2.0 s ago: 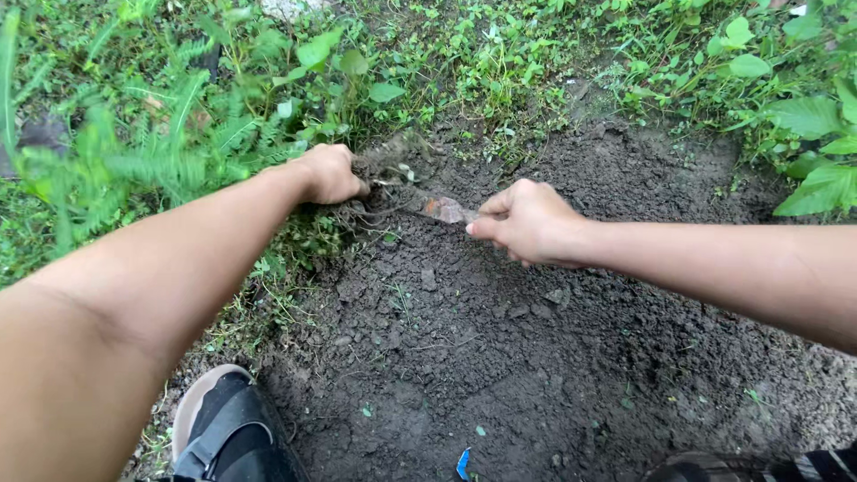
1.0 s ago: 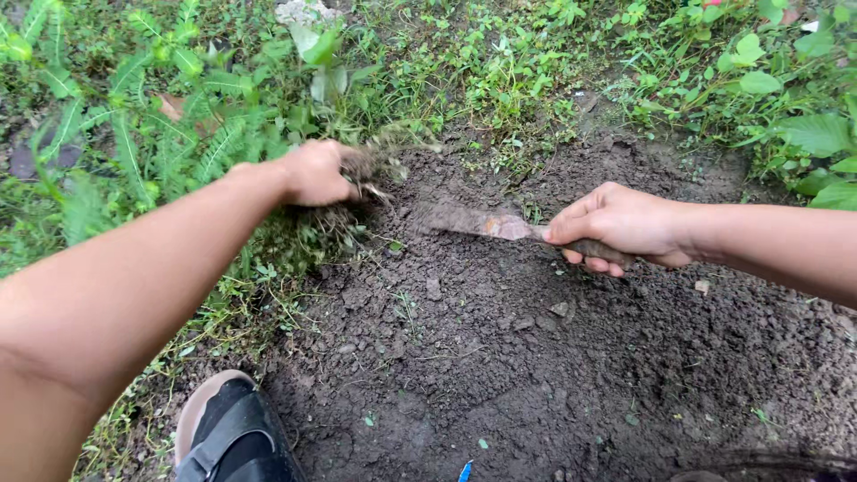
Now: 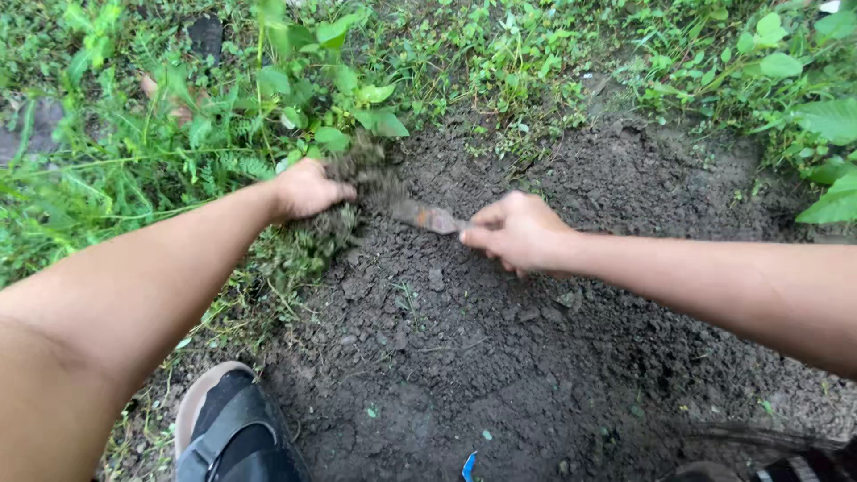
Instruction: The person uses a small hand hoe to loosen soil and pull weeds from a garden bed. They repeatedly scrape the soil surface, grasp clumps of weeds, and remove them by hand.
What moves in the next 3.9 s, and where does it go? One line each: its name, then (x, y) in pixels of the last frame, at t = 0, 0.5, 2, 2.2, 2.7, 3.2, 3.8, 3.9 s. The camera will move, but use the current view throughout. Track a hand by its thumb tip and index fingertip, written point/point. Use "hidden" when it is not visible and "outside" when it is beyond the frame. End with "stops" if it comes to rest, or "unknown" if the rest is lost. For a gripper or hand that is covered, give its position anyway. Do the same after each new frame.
rusty hand hoe blade: (450, 224) (500, 183) (413, 191) (412, 185) (419, 184) (479, 177) (460, 176) (492, 149)
large bunch of leafy weeds with roots: (315, 201) (263, 164) (309, 147) (306, 144) (304, 164) (240, 134) (270, 159) (259, 164)
left hand: (355, 195)/(346, 181) (284, 131)/(265, 144) (355, 142)/(345, 137) (357, 139)/(339, 134) (344, 134)/(321, 141) (259, 104)/(207, 92) (308, 153)/(275, 142) (303, 165)/(249, 150)
right hand: (466, 237)/(473, 247) (511, 202)/(517, 189) (422, 198)/(423, 216) (418, 197)/(420, 211) (428, 203)/(435, 217) (493, 194)/(499, 186) (480, 189)/(483, 175) (498, 166)/(499, 157)

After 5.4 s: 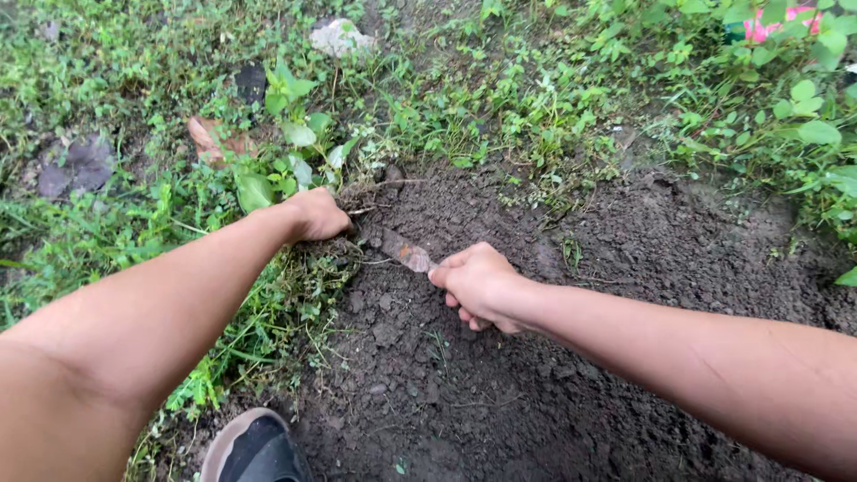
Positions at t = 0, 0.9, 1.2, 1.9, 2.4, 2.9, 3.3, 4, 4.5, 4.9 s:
rusty hand hoe blade: (423, 264) (425, 266) (426, 268) (432, 273) (452, 269) (504, 234) (476, 295) (478, 302) (423, 308) (408, 313)
large bunch of leafy weeds with roots: (308, 241) (306, 258) (302, 259) (305, 265) (314, 253) (221, 179) (225, 195) (288, 282) (282, 295) (274, 286)
left hand: (352, 228)/(330, 221) (338, 234)/(323, 233) (338, 239)/(323, 238) (341, 248)/(326, 248) (347, 246)/(325, 242) (237, 119)/(189, 117) (249, 161)/(229, 138) (330, 273)/(330, 243) (357, 320)/(345, 263) (333, 309)/(328, 255)
right hand: (434, 277)/(432, 288) (438, 286)/(442, 280) (439, 287)/(445, 286) (444, 289)/(450, 290) (469, 293)/(472, 293) (529, 256)/(532, 245) (499, 300)/(497, 313) (499, 303)/(496, 308) (441, 319)/(447, 330) (421, 323)/(428, 339)

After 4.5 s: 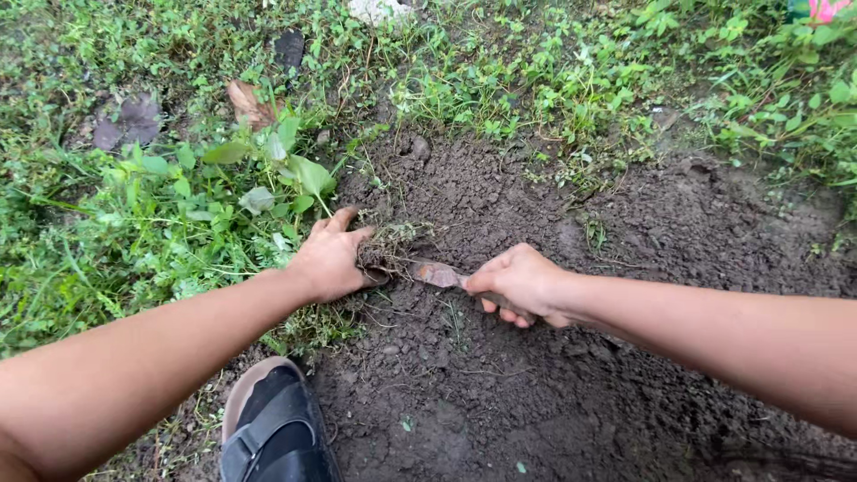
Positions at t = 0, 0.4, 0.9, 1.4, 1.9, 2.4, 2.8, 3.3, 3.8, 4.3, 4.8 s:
rusty hand hoe blade: (451, 277) (436, 281) (418, 281) (415, 214) (482, 276) (464, 299) (458, 288) (450, 211) (510, 279) stops
large bunch of leafy weeds with roots: (315, 254) (308, 246) (303, 246) (280, 211) (299, 258) (301, 272) (298, 269) (269, 183) (330, 279) (332, 275) (336, 292)
left hand: (386, 284)/(377, 228) (363, 272)/(360, 219) (365, 268)/(358, 216) (316, 199)/(299, 143) (354, 262)/(329, 245) (356, 295)/(325, 272) (351, 276)/(318, 276) (304, 176)/(293, 141) (361, 291)/(376, 268) (374, 288)/(360, 272) (361, 342)/(377, 288)
right hand: (470, 289)/(474, 300) (449, 291)/(455, 308) (428, 296)/(437, 313) (435, 236)/(441, 249) (509, 273)/(514, 290) (479, 306)/(490, 321) (476, 300)/(482, 318) (478, 235)/(474, 242) (527, 289)/(529, 295) stops

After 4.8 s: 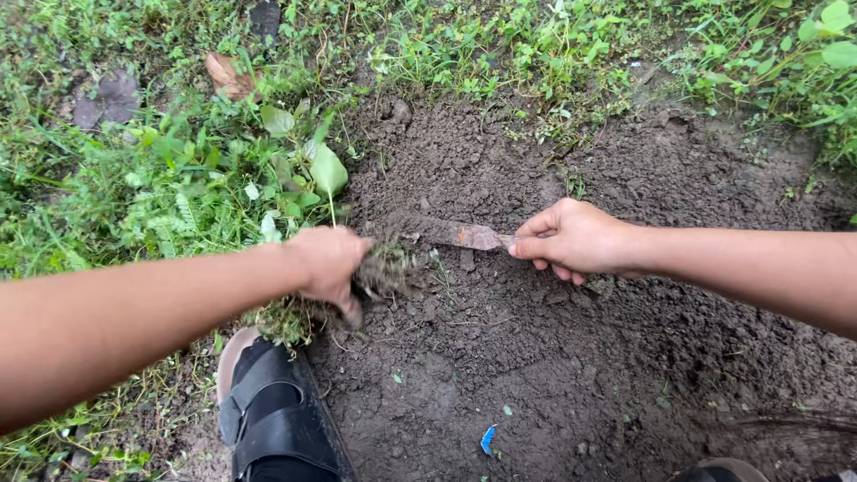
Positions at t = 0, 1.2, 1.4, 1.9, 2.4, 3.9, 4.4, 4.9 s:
rusty hand hoe blade: (493, 240) (492, 240) (492, 237) (517, 190) (444, 157) (507, 184) (521, 197) (714, 170)
large bunch of leafy weeds with roots: (321, 261) (318, 264) (314, 245) (310, 128) (356, 125) (350, 142) (435, 85) (519, 90)
left hand: (350, 309)/(364, 256) (345, 296)/(341, 275) (350, 273)/(339, 249) (349, 112)/(331, 62) (393, 132)/(374, 112) (388, 156)/(368, 88) (476, 49)/outside (547, 21)/(524, 22)
right hand: (512, 251)/(515, 255) (515, 252)/(516, 259) (515, 251)/(516, 257) (535, 202)/(537, 217) (448, 170)/(452, 184) (519, 204)/(531, 224) (538, 213)/(548, 234) (730, 198)/(732, 215)

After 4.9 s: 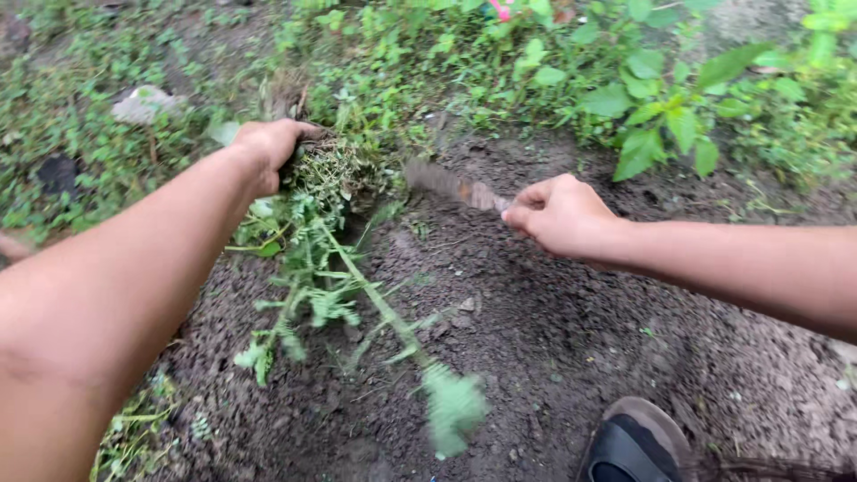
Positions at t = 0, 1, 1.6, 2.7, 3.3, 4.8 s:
rusty hand hoe blade: (489, 199) (622, 148) (606, 127) (505, 201) (458, 210) (464, 200)
large bunch of leafy weeds with roots: (319, 187) (541, 167) outside hidden hidden hidden
small clump of weeds: hidden hidden hidden (353, 136) (353, 136) (348, 112)
left hand: (324, 125)/(308, 129) (531, 125)/(468, 151) (699, 264)/(703, 275) (333, 151)/(316, 160) (396, 191)/(411, 160) (350, 127)/(337, 146)
right hand: (507, 216)/(517, 226) (640, 175)/(645, 166) (624, 148)/(622, 161) (524, 207)/(544, 227) (473, 223)/(479, 239) (483, 212)/(488, 221)

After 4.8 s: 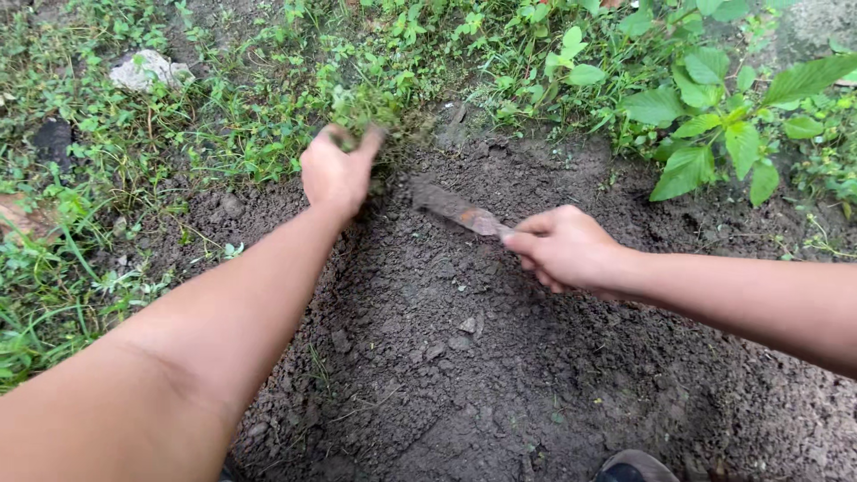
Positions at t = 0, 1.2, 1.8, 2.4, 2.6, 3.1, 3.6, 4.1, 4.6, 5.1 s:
rusty hand hoe blade: (491, 225) (474, 238) (459, 214) (458, 221) (460, 233) (444, 222) (406, 236) (481, 240) (426, 258) (456, 254)
small clump of weeds: (372, 131) (377, 144) (386, 148) (383, 150) (368, 154) (366, 165) (278, 203) (290, 188) (338, 235) (324, 247)
left hand: (374, 134)/(359, 152) (385, 165)/(381, 168) (394, 156)/(381, 159) (409, 169)/(367, 163) (377, 173)/(361, 144) (380, 170)/(362, 175) (293, 169)/(276, 187) (265, 171)/(296, 150) (355, 200)/(349, 193) (364, 198)/(339, 202)
right hand: (511, 240)/(516, 250) (487, 252)/(494, 272) (466, 236)/(471, 243) (468, 237)/(480, 259) (473, 249)/(477, 264) (451, 241)/(457, 257) (426, 256)/(445, 273) (499, 247)/(511, 268) (439, 267)/(442, 286) (469, 266)/(476, 277)

